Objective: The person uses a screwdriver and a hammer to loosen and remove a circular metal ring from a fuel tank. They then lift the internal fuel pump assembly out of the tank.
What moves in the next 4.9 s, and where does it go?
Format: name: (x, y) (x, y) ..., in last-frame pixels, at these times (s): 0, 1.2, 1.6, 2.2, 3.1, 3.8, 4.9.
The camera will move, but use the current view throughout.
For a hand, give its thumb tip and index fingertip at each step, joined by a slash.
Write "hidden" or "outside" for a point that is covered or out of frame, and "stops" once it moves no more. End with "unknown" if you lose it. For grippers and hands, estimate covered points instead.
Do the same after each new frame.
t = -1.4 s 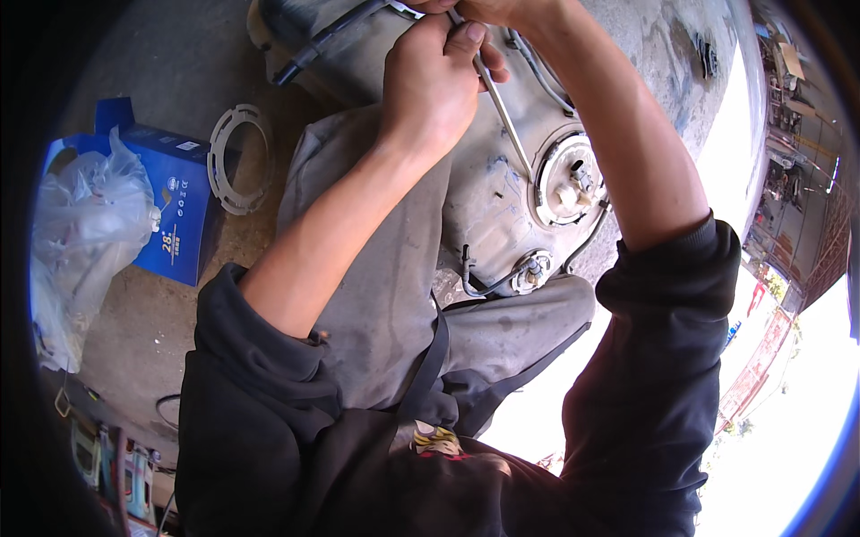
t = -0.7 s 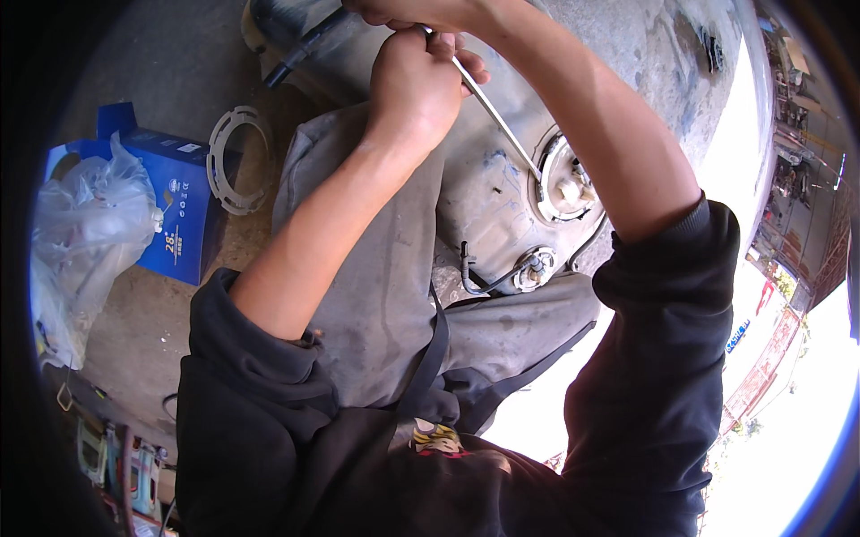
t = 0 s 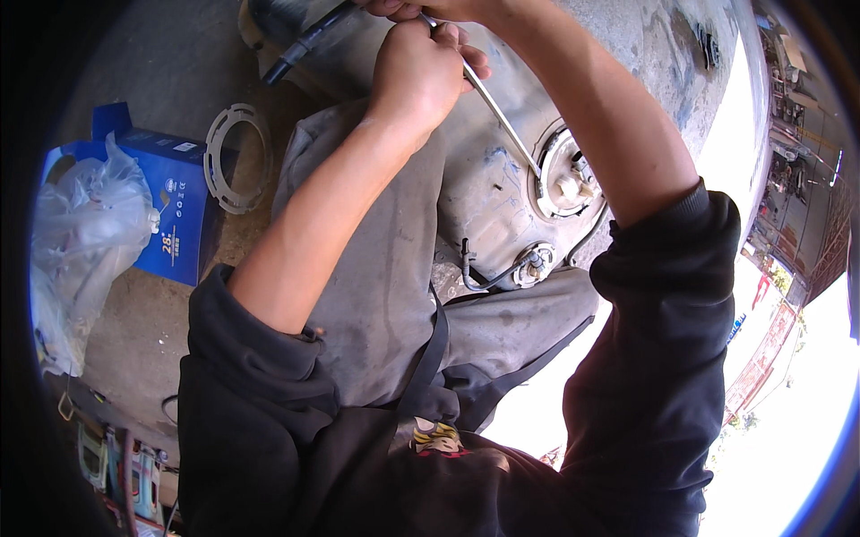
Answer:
long flathead screwdriver with blue handle: (470, 75) (672, 65) (647, 73) (629, 71) (613, 61) (625, 72) hidden
left hand: (455, 27)/(471, 42) (668, 55)/(662, 46) (584, 106)/(587, 89) stops

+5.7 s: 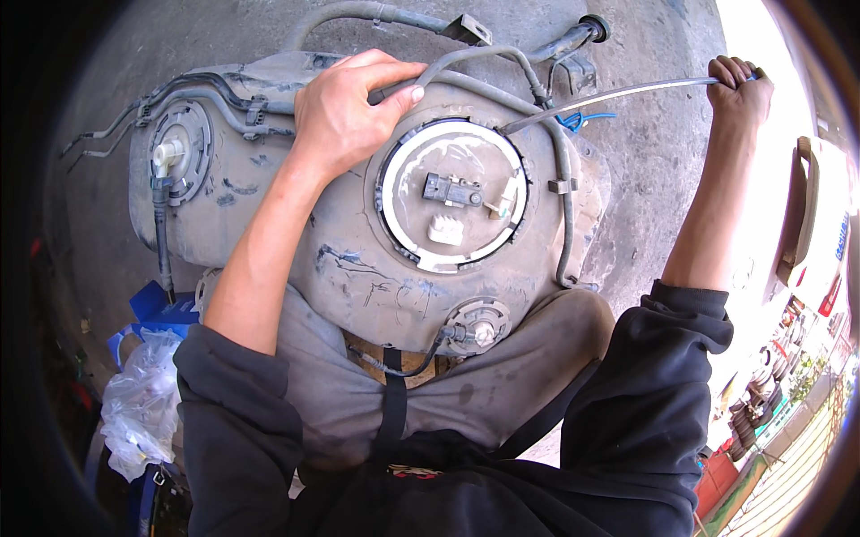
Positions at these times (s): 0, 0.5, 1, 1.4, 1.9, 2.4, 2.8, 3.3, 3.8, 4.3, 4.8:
long flathead screwdriver with blue handle: (632, 90) (616, 99) (612, 94) (603, 101) (617, 107) (617, 105) (596, 96) (635, 117) (625, 206) (611, 217) (594, 271)
left hand: (415, 92)/(414, 69) (416, 91)/(416, 68) (416, 91)/(414, 68) (414, 91)/(414, 70) (447, 85)/(449, 40) (502, 106)/(519, 58) (500, 106)/(516, 60) (505, 104)/(519, 57) (496, 90)/(510, 43) (495, 77)/(485, 57) (508, 107)/(537, 68)
right hand: (746, 64)/(747, 72) (718, 70)/(718, 78) (715, 64)/(714, 70) (704, 75)/(699, 73) (732, 112)/(724, 106) (723, 111)/(719, 105) (693, 84)/(691, 75) (750, 130)/(746, 122) (731, 247)/(730, 235) (707, 252)/(701, 258) (670, 333)/(660, 328)

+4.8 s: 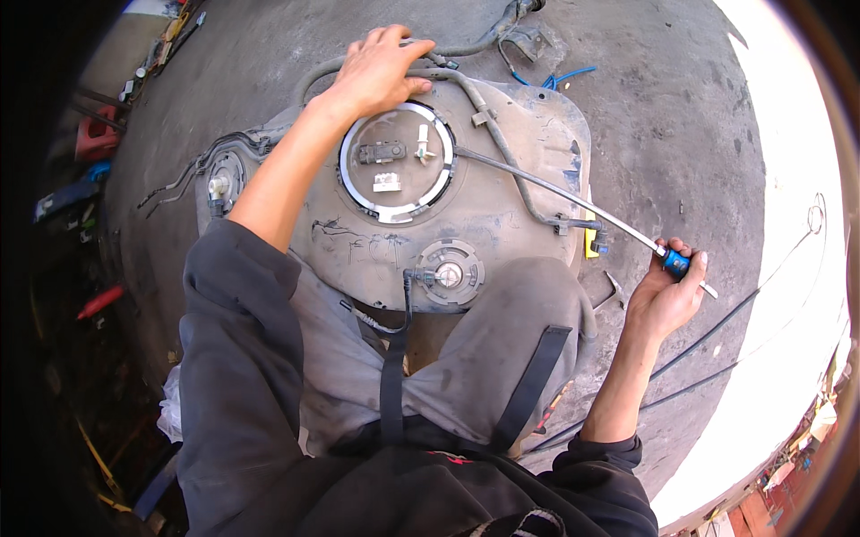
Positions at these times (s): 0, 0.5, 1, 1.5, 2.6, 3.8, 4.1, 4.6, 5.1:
long flathead screwdriver with blue handle: (589, 205) (594, 215) (589, 223) (565, 216) (571, 241) (563, 238) (567, 235) (547, 244) (549, 240)
left hand: (434, 86)/(441, 48) (502, 162)/(508, 151) (551, 203)/(549, 179) (559, 219)/(557, 215) (559, 237)/(558, 231) (552, 238)/(548, 234) (554, 237)/(553, 226) (540, 245)/(538, 238) (539, 240)/(538, 234)
right hand: (709, 256)/(694, 253) (705, 275)/(685, 259) (679, 304)/(672, 282) (616, 286)/(626, 261) (649, 317)/(665, 293) (621, 290)/(643, 302) (636, 286)/(660, 295) (612, 292)/(627, 304) (615, 285)/(632, 302)

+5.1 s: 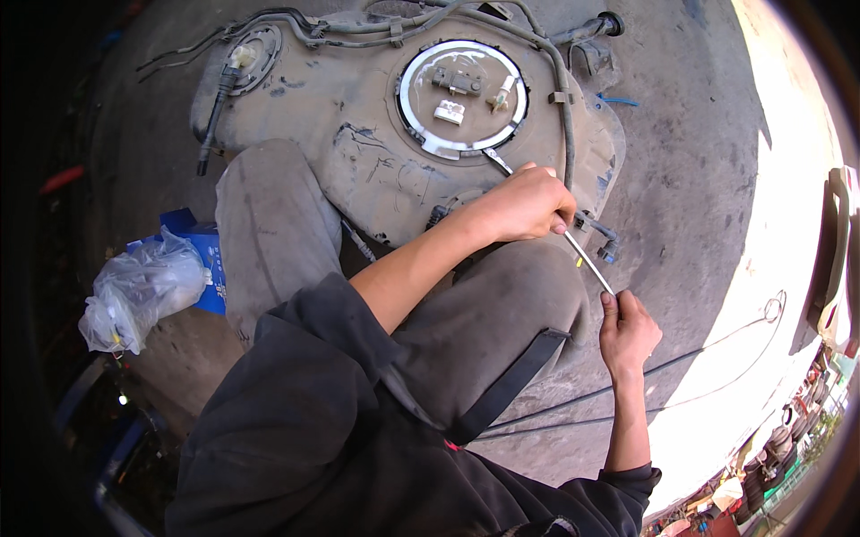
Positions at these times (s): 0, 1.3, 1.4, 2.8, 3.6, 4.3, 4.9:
long flathead screwdriver with blue handle: (566, 234) (611, 262) (593, 273) (410, 260) (409, 259) stops
left hand: (561, 230)/(561, 223) (598, 254)/(600, 244) (581, 270)/(582, 260) (405, 257)/(413, 282) (404, 265)/(410, 290) (400, 265)/(404, 292) (397, 262)/(399, 293)
right hand: (609, 295)/(619, 315) (657, 354)/(666, 362) (636, 383)/(642, 381) (356, 345)/(377, 335) (354, 343)/(379, 332) (352, 340)/(374, 328) (348, 332)/(372, 323)

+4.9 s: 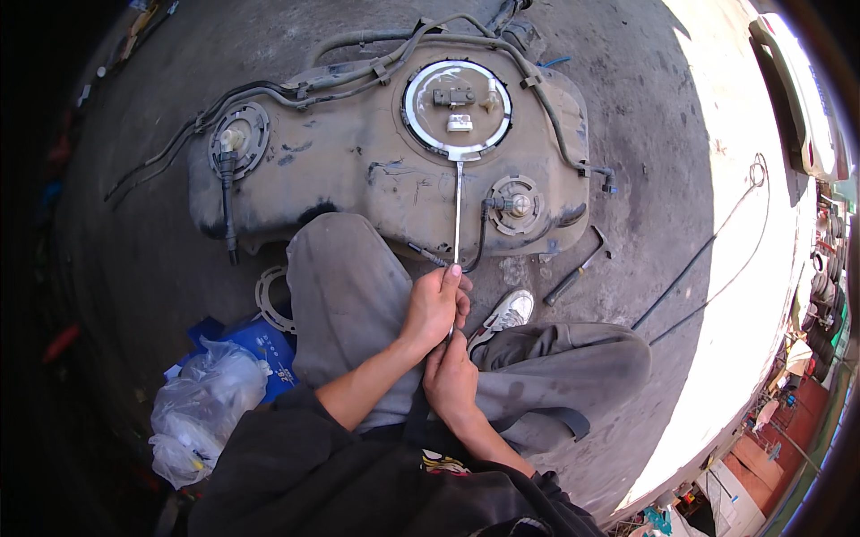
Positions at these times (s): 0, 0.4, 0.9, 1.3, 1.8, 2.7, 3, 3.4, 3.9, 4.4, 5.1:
long flathead screwdriver with blue handle: (456, 258) (457, 255) (455, 254) (533, 268) (562, 217) (549, 215) (549, 214) (550, 213) (572, 212) (420, 284) (391, 257)
left hand: (457, 263)/(468, 289) (456, 259)/(466, 285) (455, 259)/(463, 284) (539, 274)/(547, 298) (569, 217)/(579, 229) (560, 216)/(569, 226) (560, 215)/(569, 226) (561, 213)/(569, 224) (581, 214)/(592, 227) (404, 361)/(395, 329) (383, 345)/(364, 314)
right hand: (435, 346)/(451, 329) (438, 344)/(451, 328) (436, 339)/(450, 322) (537, 370)/(544, 349) (600, 274)/(601, 272) (585, 272)/(589, 269) (585, 270)/(588, 268) (585, 268)/(590, 268) (611, 276)/(615, 278) (414, 316)/(413, 318) (382, 261)/(379, 278)

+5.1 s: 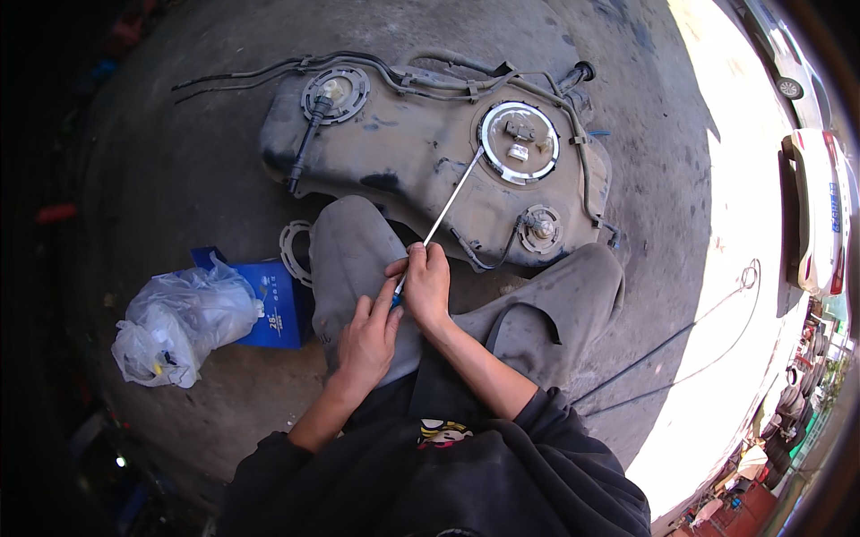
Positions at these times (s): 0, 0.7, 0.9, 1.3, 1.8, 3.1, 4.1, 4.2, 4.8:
long flathead screwdriver with blue handle: (429, 239) (433, 237) (433, 237) (434, 245) (434, 248) (398, 169) (388, 151) (382, 153) (393, 157)
left hand: (396, 311)/(390, 277) (401, 313)/(395, 282) (400, 309)/(396, 279) (403, 323)/(396, 290) (400, 322)/(393, 290) (346, 216)/(349, 192) (323, 180)/(330, 176) (321, 171)/(334, 187) (333, 183)/(324, 192)
right hand: (419, 240)/(409, 255) (423, 240)/(414, 254) (423, 241)/(415, 254) (425, 248)/(416, 263) (423, 249)/(420, 263) (385, 169)/(373, 188) (392, 140)/(381, 149) (393, 139)/(384, 147) (389, 146)/(387, 163)

